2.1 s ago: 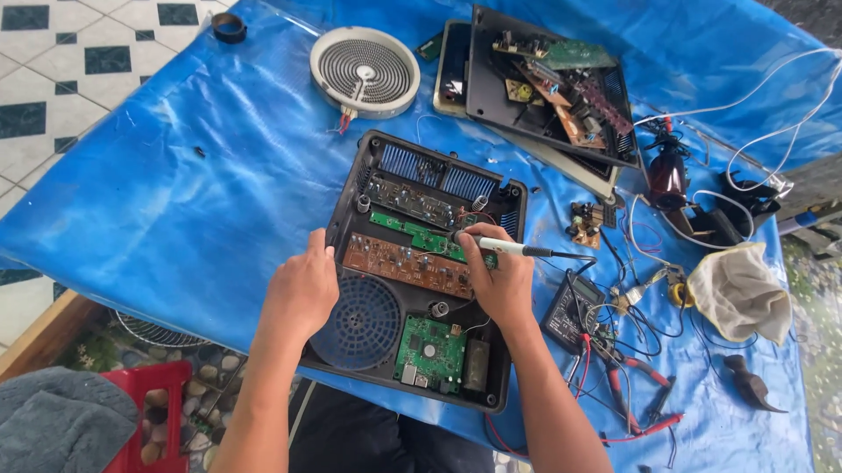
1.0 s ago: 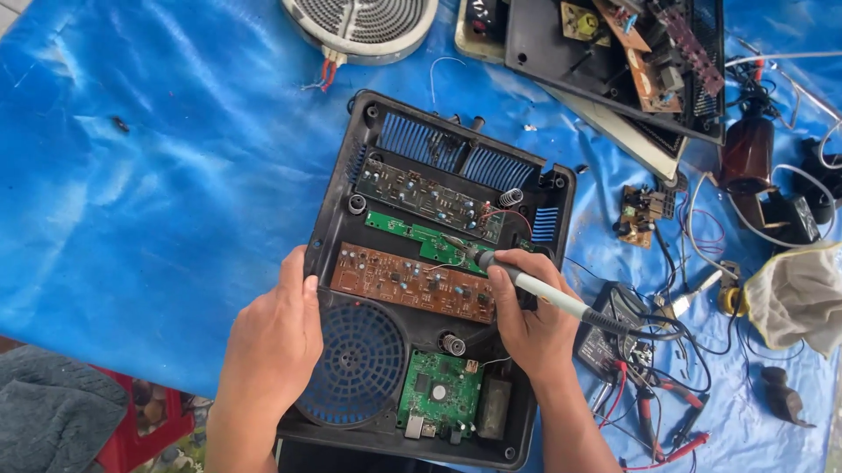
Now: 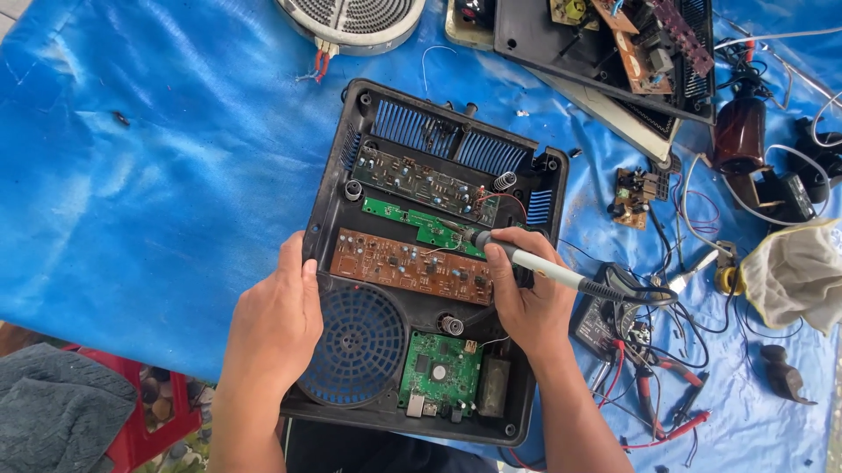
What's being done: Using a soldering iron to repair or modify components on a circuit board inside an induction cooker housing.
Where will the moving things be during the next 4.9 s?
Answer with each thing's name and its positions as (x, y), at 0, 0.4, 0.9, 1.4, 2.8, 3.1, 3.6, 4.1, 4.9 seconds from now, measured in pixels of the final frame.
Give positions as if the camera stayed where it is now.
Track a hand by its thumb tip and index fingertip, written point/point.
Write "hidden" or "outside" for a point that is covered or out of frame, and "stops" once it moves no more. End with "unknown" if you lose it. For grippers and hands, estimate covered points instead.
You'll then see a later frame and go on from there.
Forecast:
right hand: (492, 250)/(497, 235) (492, 250)/(497, 235) (492, 249)/(497, 235) (491, 251)/(496, 236) (491, 251)/(497, 238) (492, 251)/(496, 239) (492, 252)/(497, 239) (500, 260)/(500, 249) (490, 264)/(493, 259)

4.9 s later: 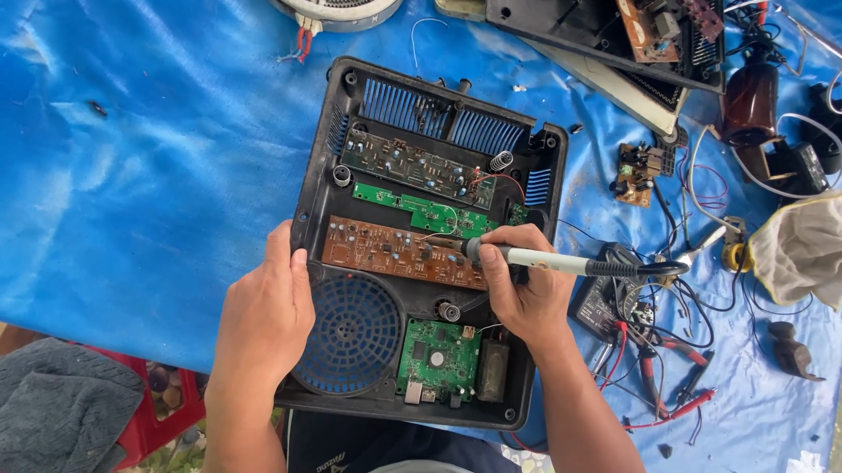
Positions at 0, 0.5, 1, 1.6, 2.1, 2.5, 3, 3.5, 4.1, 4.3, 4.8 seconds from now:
left hand: (302, 256)/(296, 224) (303, 258)/(292, 226) (300, 256)/(290, 226) (371, 294)/(365, 237) (375, 303)/(368, 245) stops

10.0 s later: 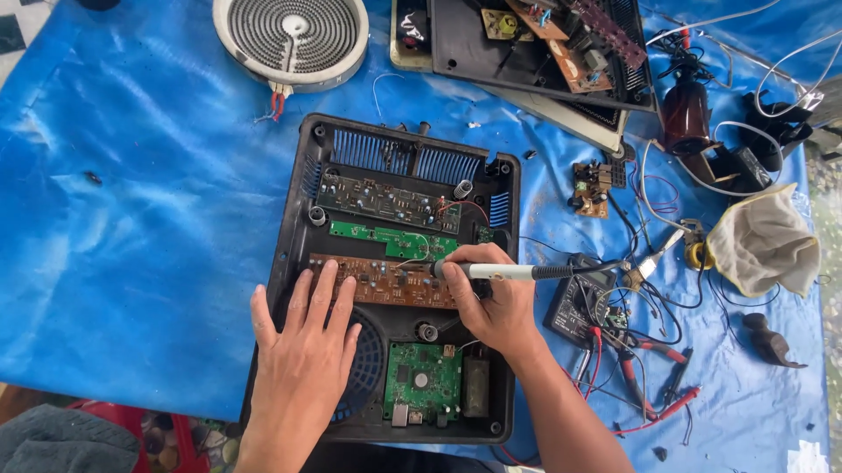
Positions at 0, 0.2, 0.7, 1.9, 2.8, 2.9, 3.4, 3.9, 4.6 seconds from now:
white soldering iron: (493, 271) (494, 269) (495, 270) (495, 270) (496, 272) (495, 271) (495, 270) (547, 261) (576, 250)
right hand: (449, 265)/(450, 262) (448, 266)/(450, 262) (449, 266)/(451, 261) (448, 265)/(450, 261) (449, 266)/(452, 263) (449, 266)/(452, 263) (450, 266)/(452, 262) (506, 249)/(496, 252) (538, 242)/(530, 256)

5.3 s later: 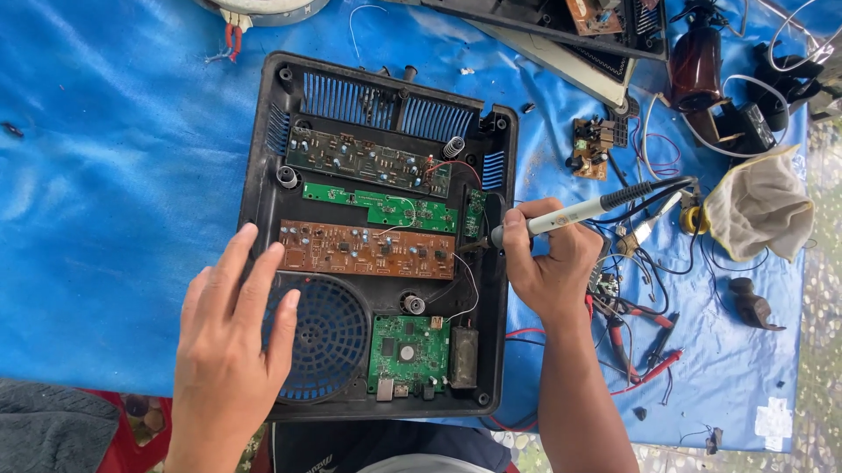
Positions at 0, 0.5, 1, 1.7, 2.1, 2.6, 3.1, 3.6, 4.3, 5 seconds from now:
left hand: (297, 299)/(283, 248) (325, 314)/(328, 274) stops

